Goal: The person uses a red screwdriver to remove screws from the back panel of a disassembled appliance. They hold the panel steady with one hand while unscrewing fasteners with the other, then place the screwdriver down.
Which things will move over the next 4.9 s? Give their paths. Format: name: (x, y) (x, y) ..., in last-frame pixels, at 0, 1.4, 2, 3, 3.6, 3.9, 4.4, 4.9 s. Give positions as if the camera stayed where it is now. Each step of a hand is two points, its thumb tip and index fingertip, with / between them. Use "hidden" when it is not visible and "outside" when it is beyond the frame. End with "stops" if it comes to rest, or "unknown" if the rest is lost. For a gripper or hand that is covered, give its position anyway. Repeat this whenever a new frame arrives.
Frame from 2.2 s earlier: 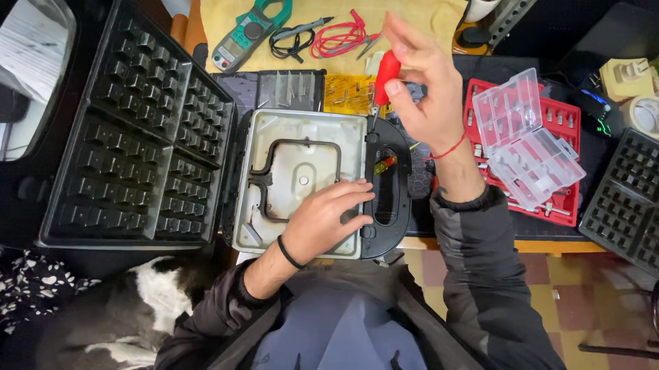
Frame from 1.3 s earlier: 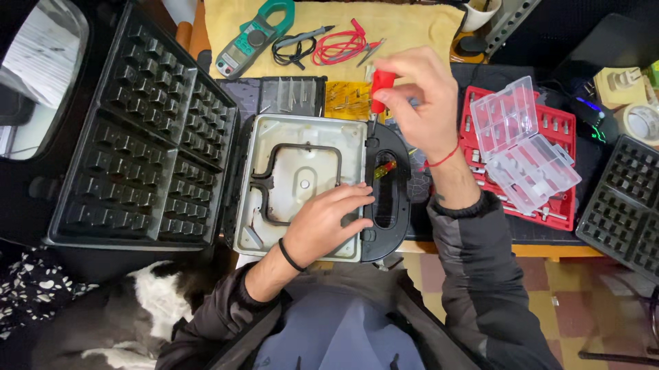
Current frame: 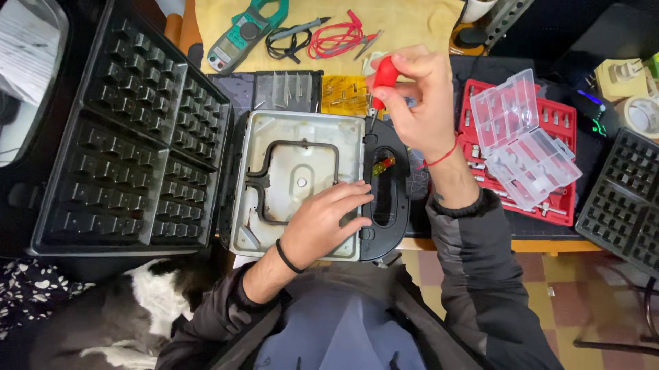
large red-handled screwdriver: (383, 85) (386, 86) (424, 71) (636, 229) (614, 221) (625, 220) (622, 217) (638, 215)
left hand: (371, 223)/(373, 198) (370, 223)/(372, 198) (370, 224)/(373, 199) (384, 222)/(389, 203) (381, 204)/(385, 193) (382, 203)/(384, 194) (381, 204)/(385, 193) (384, 208)/(385, 193)
right hand: (380, 88)/(397, 68) (381, 94)/(379, 64) (410, 77)/(434, 36) (647, 239)/outside (620, 231)/(641, 223) (635, 228)/(657, 223) (630, 227)/(652, 217) (656, 228)/outside

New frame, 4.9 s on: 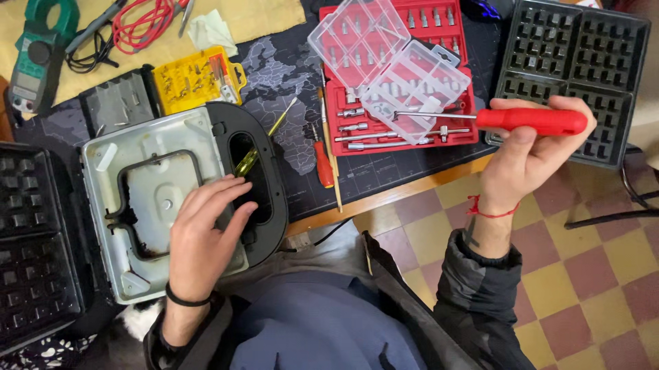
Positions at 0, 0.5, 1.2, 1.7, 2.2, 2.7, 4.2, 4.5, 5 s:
large red-handled screwdriver: (510, 119) (402, 122) (344, 166) (362, 172) (355, 172) (359, 170) (380, 161) (386, 157) (389, 154)
left hand: (252, 204)/(248, 186) (254, 204)/(248, 176) (244, 209)/(249, 201) (260, 206)/(255, 205) (255, 207)/(250, 201) (249, 209)/(246, 201) (268, 193)/(271, 192) stops
right hand: (524, 131)/(548, 107) (426, 127)/(438, 91) (364, 170)/(372, 134) (382, 183)/(394, 143) (375, 182)/(384, 142) (381, 178)/(386, 139) (371, 176)/(398, 141) (378, 169)/(405, 139) (383, 166)/(407, 136)

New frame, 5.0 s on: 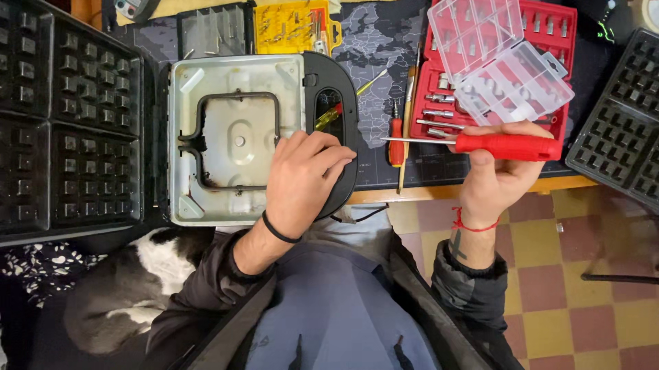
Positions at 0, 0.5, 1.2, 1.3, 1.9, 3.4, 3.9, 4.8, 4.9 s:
large red-handled screwdriver: (487, 145) (487, 146) (469, 135) (462, 133) (435, 118) (392, 108) (379, 114) (371, 109) (367, 110)
left hand: (348, 154)/(351, 155) (348, 158)/(353, 158) (343, 157)/(348, 156) (345, 158)/(351, 158) (345, 166)/(346, 156) (350, 169)/(348, 160) stops
right hand: (482, 154)/(510, 131) (481, 154)/(510, 132) (458, 143)/(510, 98) (456, 144)/(512, 86) (420, 131)/(485, 64) (356, 128)/(429, 67) (359, 128)/(389, 80) (350, 130)/(377, 81) (370, 131)/(390, 82)

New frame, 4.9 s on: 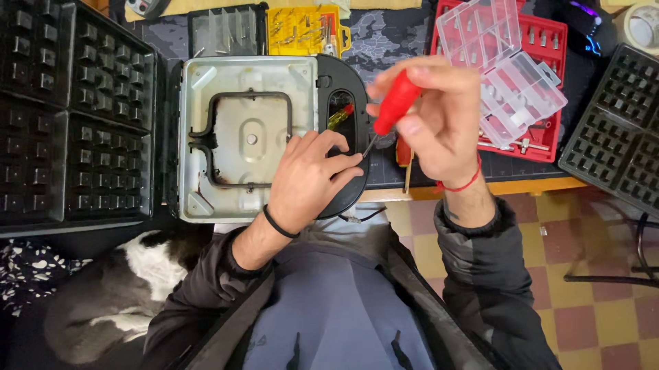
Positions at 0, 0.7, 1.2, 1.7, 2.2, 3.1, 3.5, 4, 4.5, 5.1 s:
large red-handled screwdriver: (394, 107) (392, 109) (402, 119) (380, 108) (387, 106) (383, 112) (381, 114) (381, 118) (385, 111) (378, 118)
left hand: (361, 170)/(359, 161) (359, 171)/(358, 160) (333, 165)/(324, 164) (329, 158)/(330, 150) stops
right hand: (395, 128)/(419, 81) (379, 135)/(414, 84) (381, 136)/(429, 90) (403, 119)/(397, 84) (378, 110)/(406, 84) (402, 109)/(384, 87) (410, 125)/(397, 90) (397, 144)/(394, 102) (381, 142)/(403, 91) (400, 117)/(393, 97)

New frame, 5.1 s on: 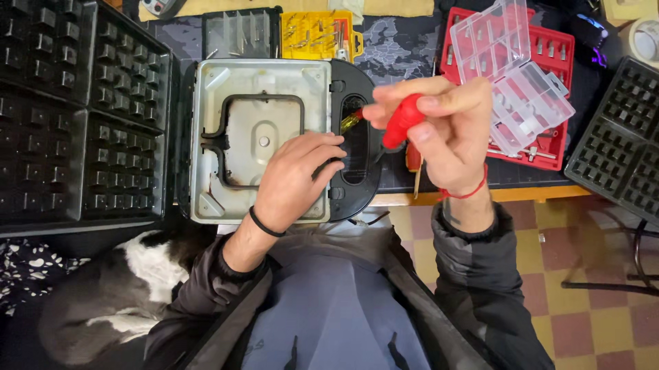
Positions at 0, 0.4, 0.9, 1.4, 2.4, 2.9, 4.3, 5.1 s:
large red-handled screwdriver: (402, 123) (393, 132) (403, 132) (407, 129) (402, 134) (415, 131) (403, 131) (420, 127)
right hand: (423, 122)/(418, 103) (387, 154)/(405, 112) (404, 140)/(430, 118) (400, 137)/(424, 100) (387, 151)/(396, 101) (382, 143)/(417, 77) (399, 147)/(405, 103) (416, 133)/(427, 111)

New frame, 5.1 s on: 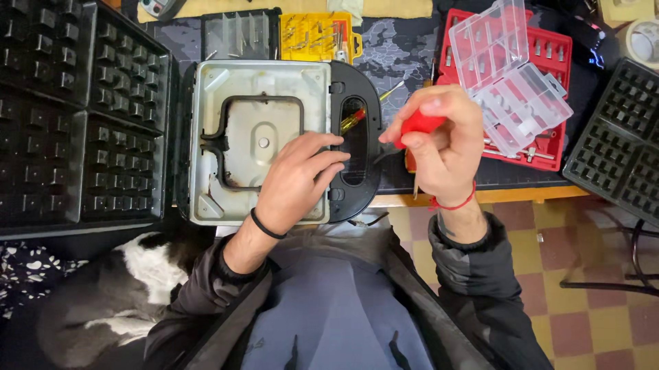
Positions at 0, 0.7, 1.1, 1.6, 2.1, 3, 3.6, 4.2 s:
large red-handled screwdriver: (417, 127) (405, 137) (408, 136) (402, 134) (406, 136) (405, 131) (459, 121) (563, 159)
left hand: (341, 163)/(346, 156) (341, 163)/(343, 158) (342, 164)/(343, 159) (341, 162)/(344, 158) (341, 163)/(344, 159) (341, 163)/(343, 160) (340, 165)/(345, 159) (378, 189)/(379, 171)
right hand: (413, 133)/(424, 112) (410, 145)/(404, 117) (411, 144)/(408, 117) (387, 149)/(406, 103) (411, 146)/(414, 103) (407, 147)/(413, 101) (437, 135)/(471, 89) (558, 174)/(584, 143)

